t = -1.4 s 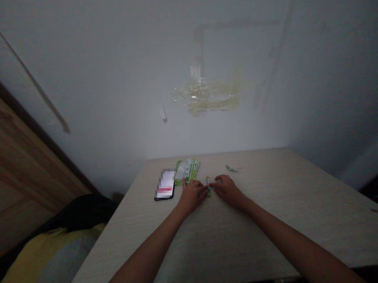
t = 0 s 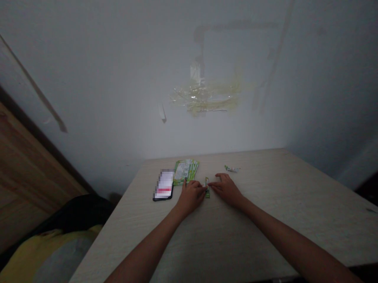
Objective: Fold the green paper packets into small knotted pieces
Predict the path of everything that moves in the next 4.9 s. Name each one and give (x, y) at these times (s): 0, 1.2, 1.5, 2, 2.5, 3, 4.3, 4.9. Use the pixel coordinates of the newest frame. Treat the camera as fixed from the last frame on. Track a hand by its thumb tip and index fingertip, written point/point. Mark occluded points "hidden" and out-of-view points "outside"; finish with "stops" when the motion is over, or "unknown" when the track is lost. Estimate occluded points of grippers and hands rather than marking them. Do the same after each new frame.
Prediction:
right hand: (213, 186)/(209, 184) (213, 182)/(210, 178) (213, 182)/(211, 177) (214, 185)/(210, 183) (214, 188)/(211, 188) (215, 186)/(210, 185) (214, 189)/(211, 190) (217, 194)/(212, 195)

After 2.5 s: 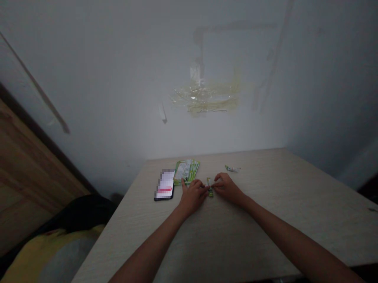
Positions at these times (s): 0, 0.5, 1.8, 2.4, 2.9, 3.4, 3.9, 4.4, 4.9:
right hand: (215, 188)/(212, 188) (215, 186)/(211, 185) (215, 189)/(211, 190) (218, 194)/(213, 195) (217, 197)/(214, 200) (216, 189)/(212, 189) (214, 192)/(211, 192) (213, 186)/(210, 185) (211, 180)/(209, 178)

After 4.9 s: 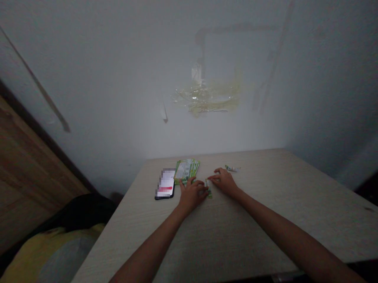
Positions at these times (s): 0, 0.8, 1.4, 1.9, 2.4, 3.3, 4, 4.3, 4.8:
right hand: (211, 179)/(209, 178) (210, 185)/(210, 184) (210, 188)/(210, 186) (212, 196)/(210, 194) (213, 201)/(212, 198) (213, 198)/(212, 198) (212, 193)/(211, 191) (212, 188)/(210, 187) (210, 181)/(209, 180)

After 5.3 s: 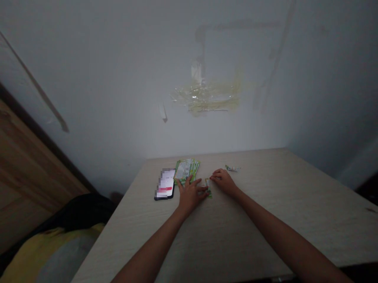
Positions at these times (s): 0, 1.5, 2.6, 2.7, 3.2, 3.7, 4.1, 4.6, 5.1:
right hand: (211, 178)/(210, 178) (212, 191)/(211, 190) (213, 197)/(211, 196) (213, 198)/(212, 197) (213, 192)/(213, 191) (212, 190)/(211, 189) (211, 185)/(211, 184) (210, 180)/(210, 179) (211, 182)/(209, 178)

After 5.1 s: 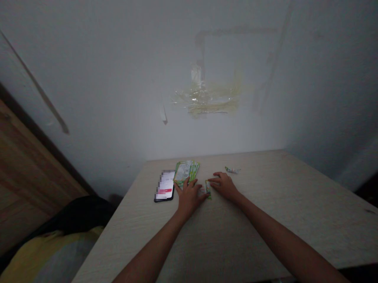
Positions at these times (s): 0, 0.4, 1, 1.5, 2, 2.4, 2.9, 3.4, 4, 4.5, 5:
right hand: (211, 184)/(208, 180) (211, 185)/(209, 181) (209, 187)/(210, 186) (207, 187)/(208, 186) (208, 188)/(208, 186) (208, 188)/(208, 186) (208, 188)/(208, 186) (210, 187)/(209, 184) (213, 187)/(212, 185) (214, 188)/(213, 187) (214, 191)/(213, 190)

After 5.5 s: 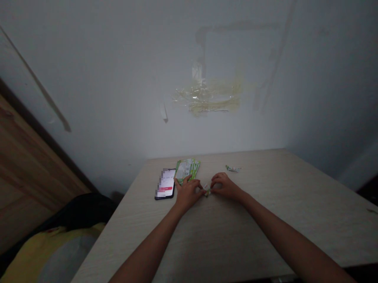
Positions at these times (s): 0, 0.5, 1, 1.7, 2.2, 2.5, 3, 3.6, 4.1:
right hand: (212, 192)/(211, 188) (211, 192)/(209, 188) (212, 192)/(209, 188) (211, 187)/(207, 186) (210, 185)/(208, 183) (213, 185)/(210, 185) (213, 188)/(210, 187) (216, 190)/(213, 191) (214, 193)/(210, 193)

